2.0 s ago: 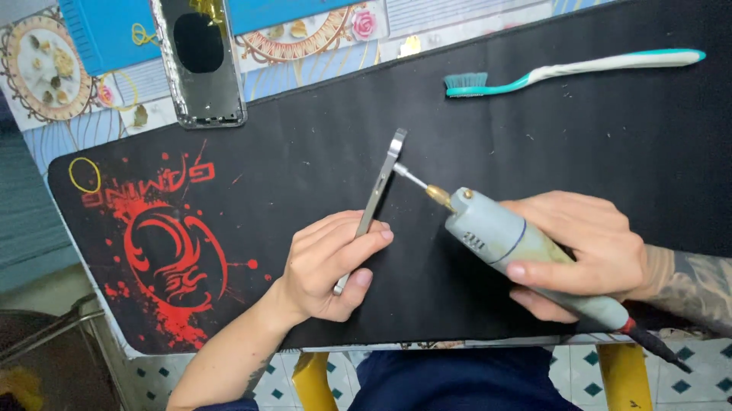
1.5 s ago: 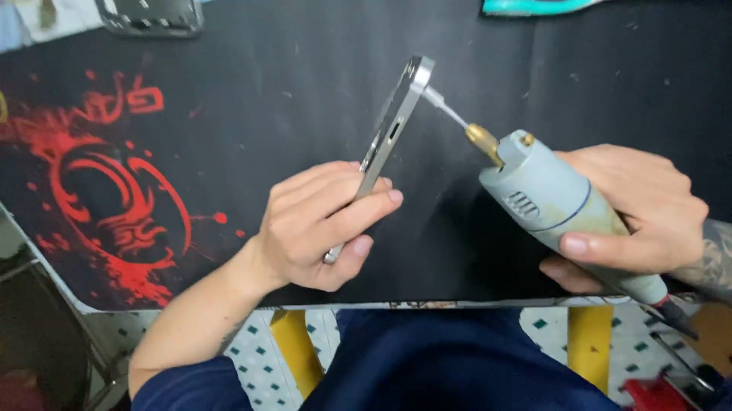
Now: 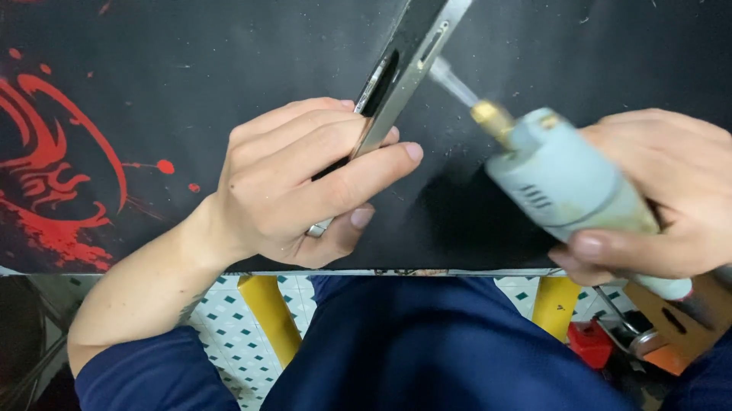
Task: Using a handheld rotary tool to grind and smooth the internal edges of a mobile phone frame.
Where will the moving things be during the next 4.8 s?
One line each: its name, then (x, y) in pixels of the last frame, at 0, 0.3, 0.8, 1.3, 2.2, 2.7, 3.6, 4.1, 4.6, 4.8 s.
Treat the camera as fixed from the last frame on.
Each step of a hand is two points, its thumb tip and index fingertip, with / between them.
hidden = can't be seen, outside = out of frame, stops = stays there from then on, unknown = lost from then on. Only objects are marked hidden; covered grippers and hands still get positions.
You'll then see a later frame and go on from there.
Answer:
silver phone frame: (391, 91) (390, 92) (394, 91) (391, 92) (397, 87) (396, 75) (368, 91) (363, 108) (357, 111) (346, 106)
gray handheld rotary tool: (586, 196) (639, 193) (614, 183) (613, 178) (568, 208) (585, 184) (550, 199) (590, 194) (573, 190) (555, 198)
left hand: (359, 205)/(411, 158) (361, 203)/(409, 154) (356, 203)/(413, 158) (355, 200)/(413, 158) (362, 201)/(416, 156) (361, 190)/(413, 147) (335, 202)/(392, 165) (331, 215)/(382, 178) (334, 208)/(381, 174) (325, 212)/(374, 170)
right hand: (564, 249)/(572, 217) (633, 248)/(611, 215) (602, 232)/(590, 243) (607, 235)/(614, 221) (539, 260)/(557, 259) (531, 259)/(528, 193) (517, 259)/(531, 221) (554, 235)/(581, 173) (539, 229)/(564, 153) (535, 247)/(544, 156)

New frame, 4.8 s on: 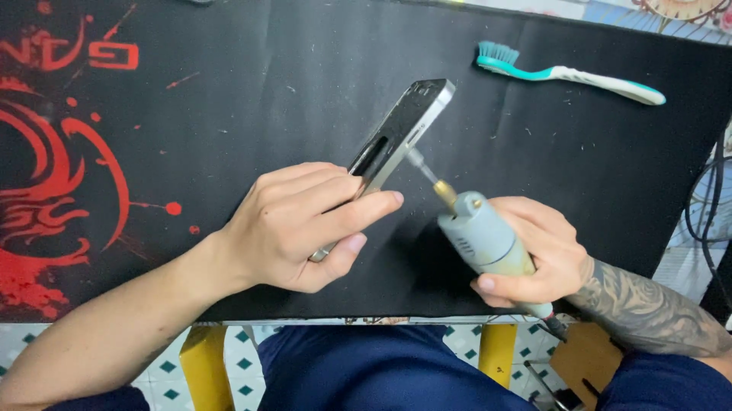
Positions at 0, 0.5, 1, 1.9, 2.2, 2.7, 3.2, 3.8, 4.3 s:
gray handheld rotary tool: (489, 245) (471, 249) (502, 242) (492, 243) (484, 253) (485, 258) (487, 241) (500, 236) (488, 245)
left hand: (359, 227)/(393, 202) (361, 219)/(396, 199) (358, 223)/(392, 200) (357, 220)/(391, 198) (358, 221)/(390, 199) (354, 220)/(396, 192) (351, 213)/(357, 217) (354, 206)/(362, 218) (352, 204)/(370, 214)
right hand: (479, 283)/(480, 217) (460, 287)/(456, 268) (484, 279)/(496, 273) (475, 279)/(482, 271) (466, 288)/(472, 226) (477, 299)/(476, 232) (473, 274)/(477, 266) (483, 265)/(488, 215) (473, 279)/(483, 274)

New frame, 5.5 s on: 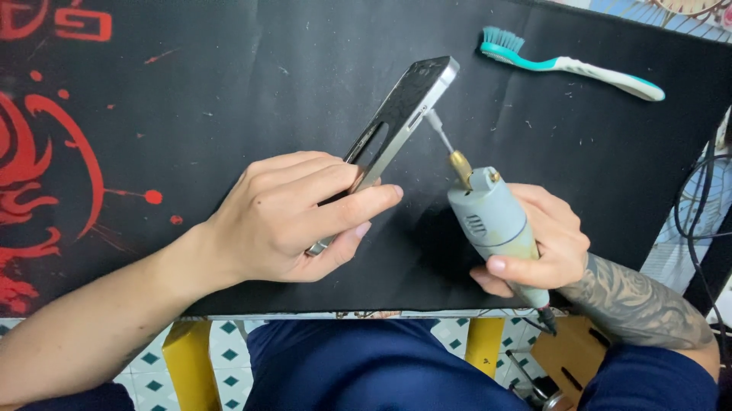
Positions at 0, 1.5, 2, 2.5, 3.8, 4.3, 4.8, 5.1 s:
gray handheld rotary tool: (499, 231) (488, 238) (491, 230) (533, 238) (515, 236) (501, 251) (514, 234) (493, 261)
left hand: (358, 206)/(393, 196) (350, 220)/(389, 200) (356, 209)/(397, 193) (365, 220)/(391, 196) (363, 209)/(384, 146) (361, 212)/(381, 143) stops
right hand: (474, 268)/(492, 260) (469, 277)/(481, 269) (474, 273)/(477, 258) (518, 287)/(548, 268) (502, 285)/(514, 266) (489, 299)/(495, 281) (494, 283)/(512, 262) (486, 319)/(486, 290)

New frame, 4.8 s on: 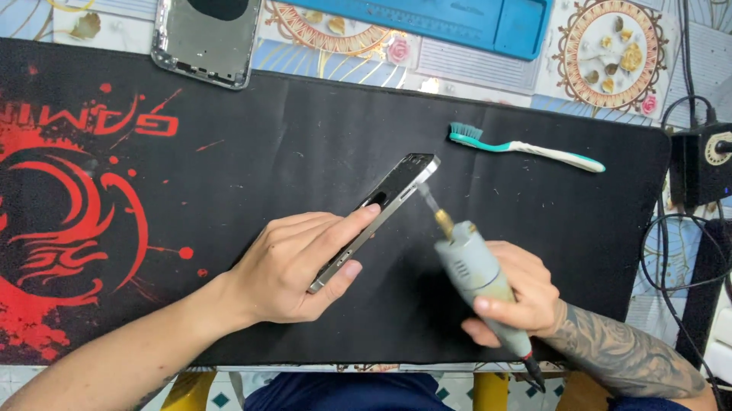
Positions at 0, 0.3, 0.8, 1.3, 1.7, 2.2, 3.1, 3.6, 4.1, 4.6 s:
gray handheld rotary tool: (480, 281) (466, 304) (475, 291) (481, 283) (481, 282) (469, 298) (466, 301) (477, 287) (485, 277) (474, 290)
right hand: (470, 325)/(478, 303) (464, 358)/(460, 329) (467, 340)/(470, 313) (467, 331)/(476, 305) (465, 331)/(474, 303) (456, 344)/(461, 319) (454, 342)/(458, 321) (459, 332)/(471, 308) (467, 320)/(480, 294) (457, 332)/(465, 309)

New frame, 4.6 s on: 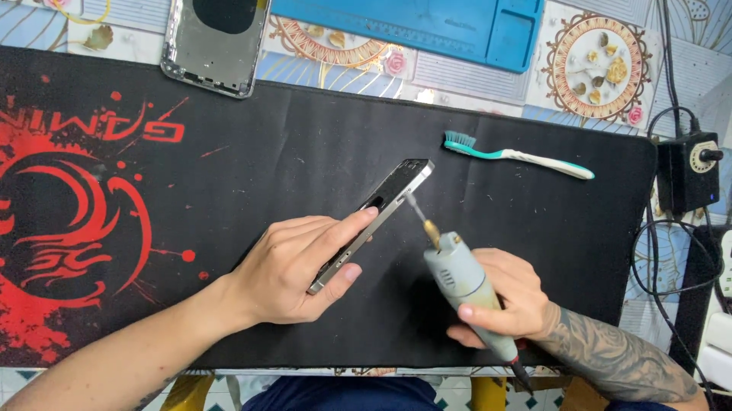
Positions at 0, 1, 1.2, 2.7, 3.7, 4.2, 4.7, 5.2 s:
right hand: (453, 333)/(460, 309) (456, 329)/(467, 304) (455, 330)/(465, 304) (458, 339)/(466, 308) (457, 332)/(468, 300) (456, 327)/(468, 298) (452, 330)/(462, 303) (455, 325)/(469, 296)

